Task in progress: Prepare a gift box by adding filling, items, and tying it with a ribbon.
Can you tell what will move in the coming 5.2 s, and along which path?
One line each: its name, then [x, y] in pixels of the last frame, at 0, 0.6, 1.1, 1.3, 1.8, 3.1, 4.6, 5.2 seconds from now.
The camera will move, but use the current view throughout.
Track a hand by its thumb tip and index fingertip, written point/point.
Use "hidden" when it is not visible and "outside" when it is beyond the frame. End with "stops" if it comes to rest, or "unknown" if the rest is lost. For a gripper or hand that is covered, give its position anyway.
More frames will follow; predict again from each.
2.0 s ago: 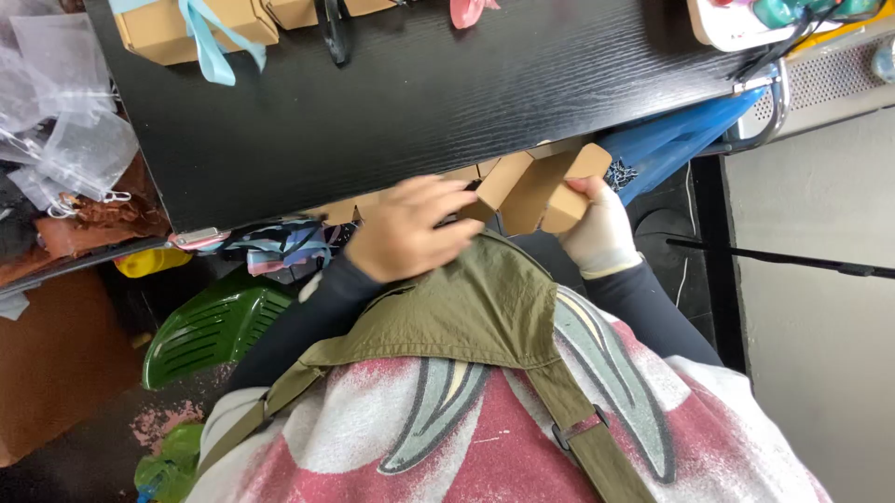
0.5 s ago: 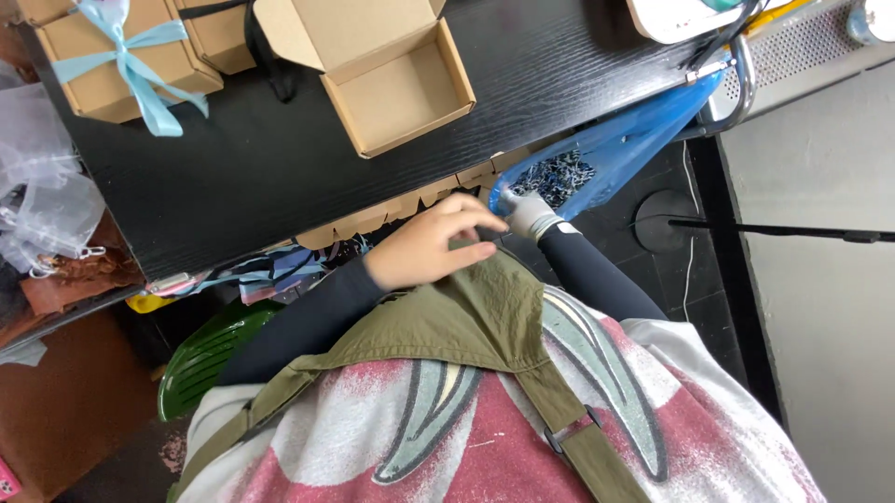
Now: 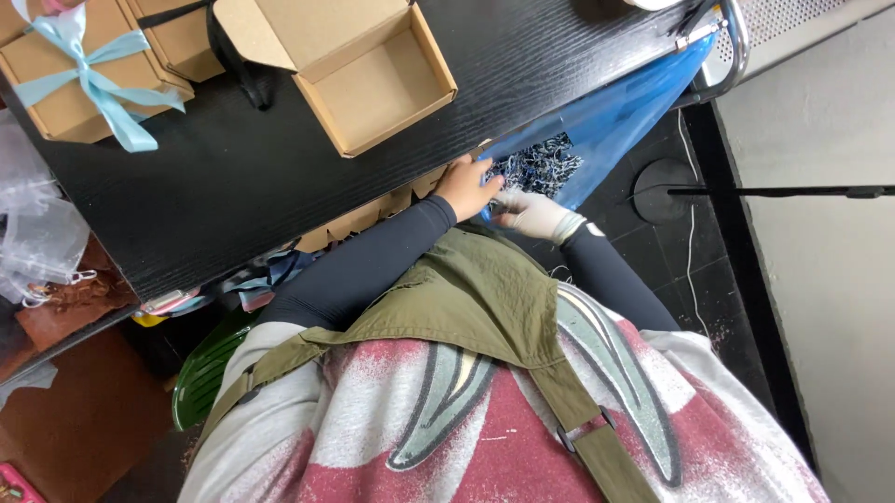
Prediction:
clump of shredded paper filling: hidden hidden [516, 159] [515, 156] [517, 165] [550, 160] [587, 167] [434, 186]
blue plastic bag: [580, 147] [594, 137] [601, 130] [603, 130] [598, 126] [585, 129] [579, 132] [570, 127]
left hand: [501, 185]/[488, 165] [488, 176]/[497, 139] [504, 203]/[496, 150] [497, 194]/[492, 156] [492, 188]/[491, 168] [489, 180]/[499, 167] [499, 195]/[510, 181] [395, 94]/[467, 78]
right hand: [499, 223]/[485, 201] [516, 185]/[503, 163] [523, 163]/[525, 142] [533, 146]/[524, 128] [528, 188]/[520, 167] [572, 165]/[570, 145] [667, 172]/[598, 154] [425, 160]/[398, 122]

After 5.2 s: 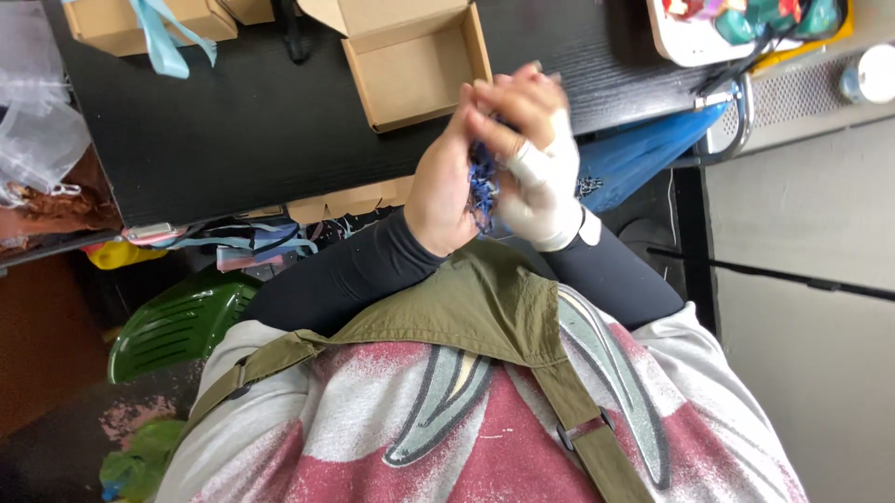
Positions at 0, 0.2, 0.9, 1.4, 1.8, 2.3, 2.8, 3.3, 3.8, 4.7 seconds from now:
open cardboard gift box: [414, 59] [414, 59] [414, 59] [414, 59] [436, 76] [428, 82] [434, 83] [440, 83] [445, 85] [447, 67]
clump of shredded paper filling: [482, 182] [473, 118] [397, 31] [409, 86] [424, 92] [422, 103] [427, 102] [434, 101] [432, 104] [452, 82]
left hand: [462, 87]/[530, 89] [427, 81]/[500, 52] [422, 36]/outside [405, 122]/[371, 77] [441, 144]/[395, 102] [416, 157]/[391, 109] [431, 164]/[387, 130] [439, 162]/[397, 129] [439, 166]/[408, 124] [416, 121]/[406, 120]
right hand: [490, 152]/[477, 109] [446, 235]/[431, 157] [452, 126]/[464, 71] [466, 152]/[482, 109] [432, 173]/[448, 97] [462, 181]/[465, 107] [460, 180]/[475, 116] [449, 181]/[479, 128] [441, 195]/[452, 122] unknown

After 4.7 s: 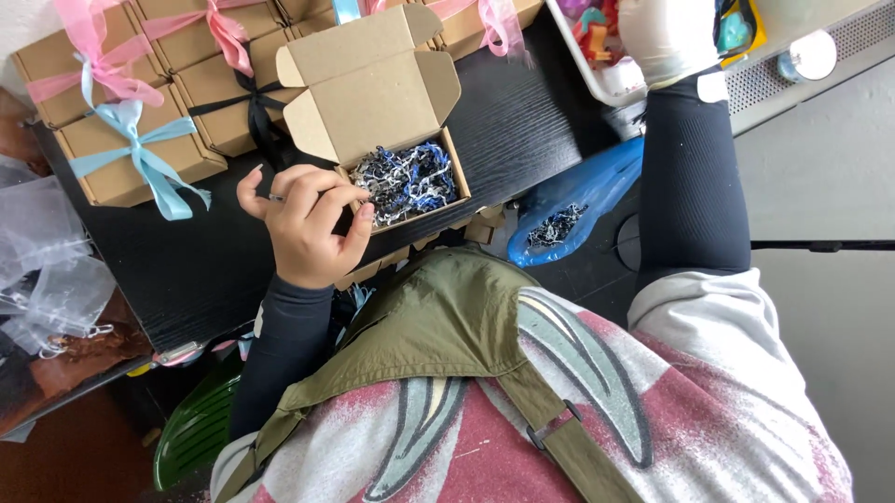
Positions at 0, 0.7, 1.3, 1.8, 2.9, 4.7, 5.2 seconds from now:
lavender heart candle: hidden hidden [426, 231] [415, 230] [374, 199] [299, 203] [305, 200]
white wiping cloth: hidden hidden hidden [437, 197] [446, 245] hidden hidden
left hand: [373, 200]/[363, 202] [366, 190]/[362, 196] [440, 248]/[436, 171] [414, 244]/[392, 154] [396, 226]/[371, 197] [323, 212]/[291, 196] [328, 210]/[294, 193]

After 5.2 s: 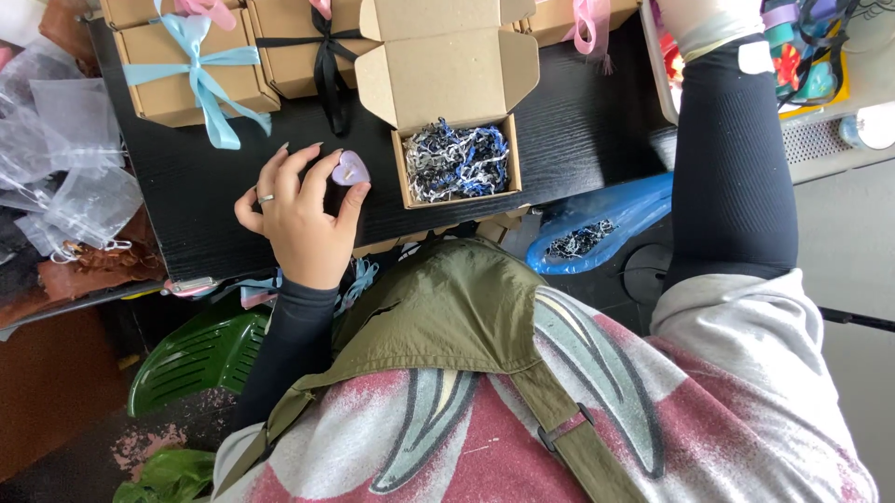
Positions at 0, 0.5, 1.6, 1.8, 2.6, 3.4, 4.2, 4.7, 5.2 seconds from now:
pink and blue heart candle: hidden hidden [457, 223] [452, 238] [436, 204] [498, 237] [292, 187] [296, 191] [295, 209]
white wiping cloth: hidden hidden [447, 202] [456, 214] [477, 219] [506, 270] [684, 43] hidden hidden
left hand: [367, 184]/[336, 159] [365, 186]/[311, 144] [456, 249]/[433, 121] [457, 267]/[422, 121] [468, 244]/[438, 156] [502, 286]/[517, 199] [323, 195]/[283, 153] [328, 196]/[285, 170] [303, 189]/[226, 148]

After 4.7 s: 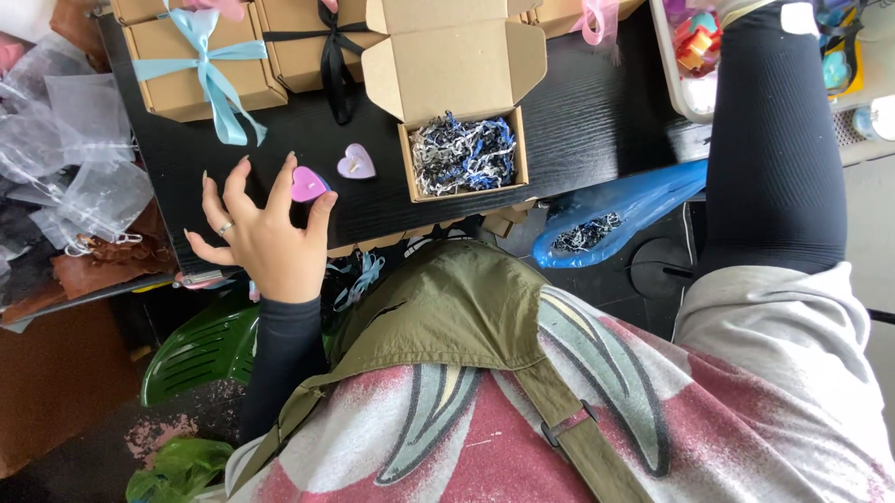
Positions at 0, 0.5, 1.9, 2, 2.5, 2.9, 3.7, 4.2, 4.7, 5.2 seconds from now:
pink and blue heart candle: [308, 184] [375, 210] stops
red butterfly candle: hidden hidden [506, 257] [504, 247] [510, 236] [502, 223] [503, 273] [341, 237] [321, 209] [355, 207]
white wiping cloth: hidden hidden [510, 226] [519, 217] [537, 209] [535, 194] [524, 271] [728, 109] hidden hidden
left hand: [338, 191]/[297, 164] [315, 182]/[239, 141] [496, 285]/[487, 137] [496, 284]/[497, 155] [525, 266]/[499, 166] [529, 265]/[496, 174] [531, 275]/[496, 244] [378, 243]/[322, 209] [347, 208]/[302, 185] [378, 213]/[322, 171]

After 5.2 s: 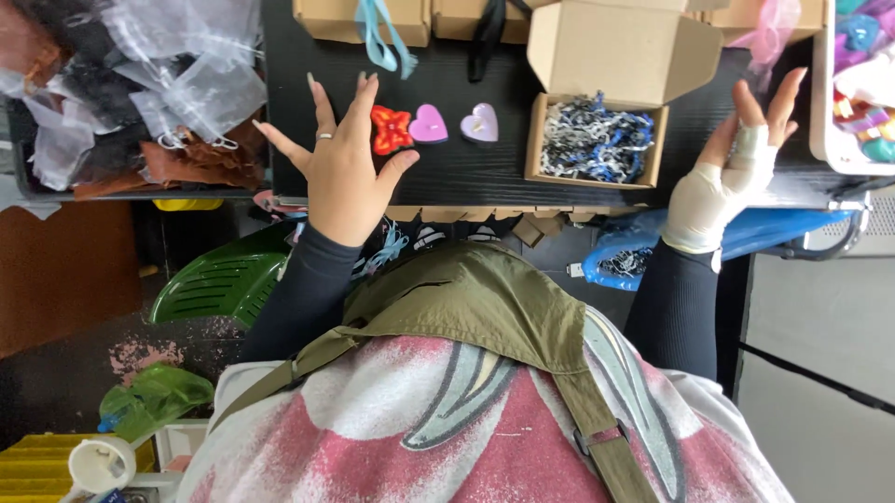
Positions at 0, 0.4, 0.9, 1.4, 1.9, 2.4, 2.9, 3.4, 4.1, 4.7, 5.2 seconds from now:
black organza pouch: hidden hidden hidden hidden hidden hidden [140, 23] [389, 88] [491, 147] [513, 117] [447, 171]
white organza pouches: hidden [199, 47] [197, 49] [211, 27] [67, 28] [178, 56] [203, 86] [404, 67] [397, 131] [204, 87] [143, 69]
left hand: [410, 146]/[367, 83] [241, 91]/[173, 34] [194, 69]/[166, 18] [247, 26]/outside [93, 2]/[82, 22] [126, 39]/outside [152, 36]/outside [357, 119]/[367, 93] [381, 143]/[376, 130] [203, 62]/outside [390, 188]/[378, 153]
right hand: [733, 122]/[737, 88] [740, 121]/[743, 90] [747, 128]/[752, 92] [743, 125]/[745, 94] [741, 121]/[742, 94] [738, 120]/[738, 94] [751, 132]/[753, 107] [547, 150]/[571, 108] [470, 160]/[482, 133] [507, 146]/[506, 138] [463, 194]/[473, 168]

